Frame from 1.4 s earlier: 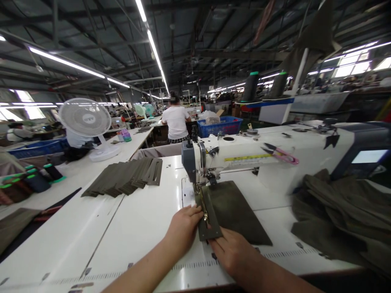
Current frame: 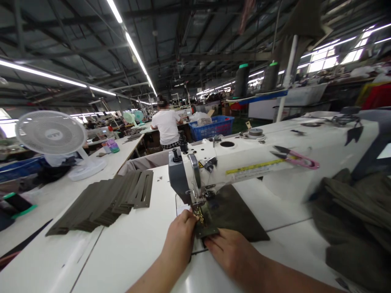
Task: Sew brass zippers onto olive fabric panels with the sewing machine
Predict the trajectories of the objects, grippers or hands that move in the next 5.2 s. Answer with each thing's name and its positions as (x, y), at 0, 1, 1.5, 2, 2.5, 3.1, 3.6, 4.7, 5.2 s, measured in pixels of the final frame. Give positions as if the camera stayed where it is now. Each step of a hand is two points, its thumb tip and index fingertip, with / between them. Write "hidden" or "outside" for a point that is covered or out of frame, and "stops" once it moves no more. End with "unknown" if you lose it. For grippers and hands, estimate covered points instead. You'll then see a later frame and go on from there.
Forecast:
olive fabric panel with brass zipper: (227, 215) (228, 203) (215, 224) (217, 220) (219, 218) (227, 217) (227, 214) (223, 201) (225, 201)
left hand: (192, 224)/(200, 221) (189, 234)/(190, 241) (209, 248)/(209, 255) (207, 245)/(207, 253) (208, 246)/(208, 252) (200, 255)/(208, 240) (202, 245)/(208, 240) (198, 223)/(201, 226) (198, 219)/(199, 223)
right hand: (209, 245)/(202, 248) (209, 214)/(205, 218) (204, 215)/(203, 219) (205, 207)/(209, 213) (206, 200)/(210, 207) (218, 269)/(204, 255) (217, 257)/(207, 253) (210, 219)/(202, 216) (208, 215)/(201, 217)

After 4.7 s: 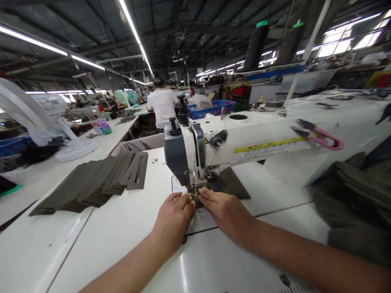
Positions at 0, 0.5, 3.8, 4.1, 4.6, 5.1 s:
olive fabric panel with brass zipper: (223, 184) (225, 184) (240, 223) (235, 214) (243, 212) (244, 214)
left hand: (195, 206)/(198, 208) (195, 201)/(195, 206) (190, 208)/(193, 203) (187, 201)/(190, 202) (193, 208)/(196, 205) (196, 209)/(198, 205)
right hand: (208, 201)/(199, 199) (206, 197)/(198, 200) (221, 166)/(223, 167) (202, 211)/(204, 209) (204, 211)/(205, 214) (203, 212)/(200, 194)

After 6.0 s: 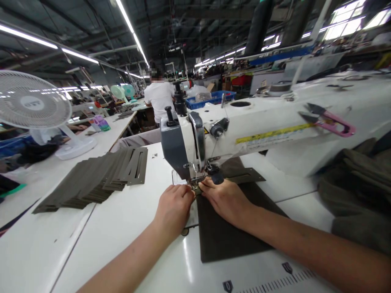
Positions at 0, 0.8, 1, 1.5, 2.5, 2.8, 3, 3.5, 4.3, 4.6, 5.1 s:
olive fabric panel with brass zipper: (241, 199) (231, 209) (221, 216) (215, 247) (220, 229) (238, 207) (239, 207) (236, 232) (238, 233) stops
left hand: (191, 197)/(193, 198) (189, 194)/(192, 195) (188, 209)/(194, 209) (198, 214)/(205, 213) (205, 204)/(213, 204) (194, 194)/(197, 196) (192, 194)/(194, 198) (196, 253)/(217, 244) (195, 217)/(200, 210) (195, 218)/(198, 212) (196, 212)/(199, 214)
right hand: (204, 191)/(200, 191) (207, 190)/(204, 185) (235, 211)/(228, 189) (236, 262)/(231, 283) (221, 270)/(207, 268) (189, 247)/(201, 221) (203, 241)/(206, 233) (219, 186)/(215, 176) (238, 168)/(228, 168) (240, 176)/(233, 178) (230, 174)/(234, 175)

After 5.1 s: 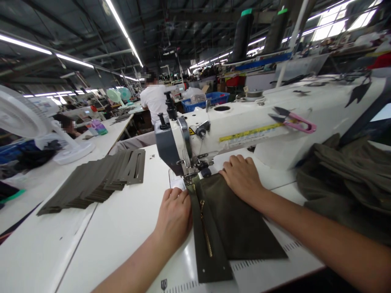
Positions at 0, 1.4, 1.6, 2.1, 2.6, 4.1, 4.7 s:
olive fabric panel with brass zipper: (229, 220) (227, 216) (224, 216) (223, 202) (222, 199) (211, 196) (218, 185)
left hand: (190, 206)/(193, 207) (188, 201)/(195, 195) (188, 205)/(196, 197) (189, 220)/(199, 210) (192, 214)/(200, 210) (185, 198)/(190, 196) (189, 203)/(198, 199)
right hand: (221, 170)/(225, 172) (199, 192)/(192, 188) (198, 196)/(197, 193) (213, 255)/(198, 230) (214, 238)/(198, 230) (196, 181)/(198, 182) (206, 212)/(194, 200)

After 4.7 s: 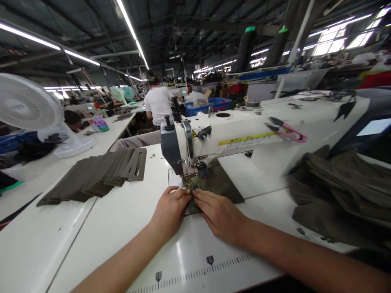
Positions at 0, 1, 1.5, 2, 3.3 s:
olive fabric panel with brass zipper: (215, 186) (210, 181) (210, 176) (211, 175) (211, 172)
left hand: (186, 201)/(195, 198) (189, 201)/(193, 201) (186, 193)/(190, 195) (181, 196)/(187, 195) (184, 191)/(186, 190)
right hand: (202, 210)/(191, 199) (199, 202)/(191, 199) (196, 194)/(189, 193) (194, 194)/(192, 192) (194, 187)/(190, 188)

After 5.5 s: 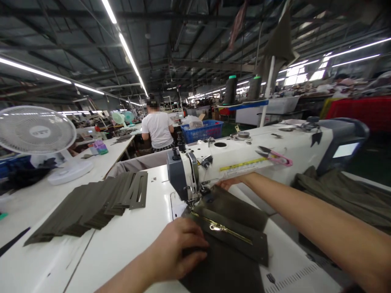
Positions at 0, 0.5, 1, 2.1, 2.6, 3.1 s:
olive fabric panel with brass zipper: (229, 238) (222, 223) (231, 225) (227, 221) (228, 216) (230, 220)
left hand: (209, 260)/(216, 256) (270, 260)/(274, 247) (188, 223)/(192, 214) (191, 215)/(195, 218) stops

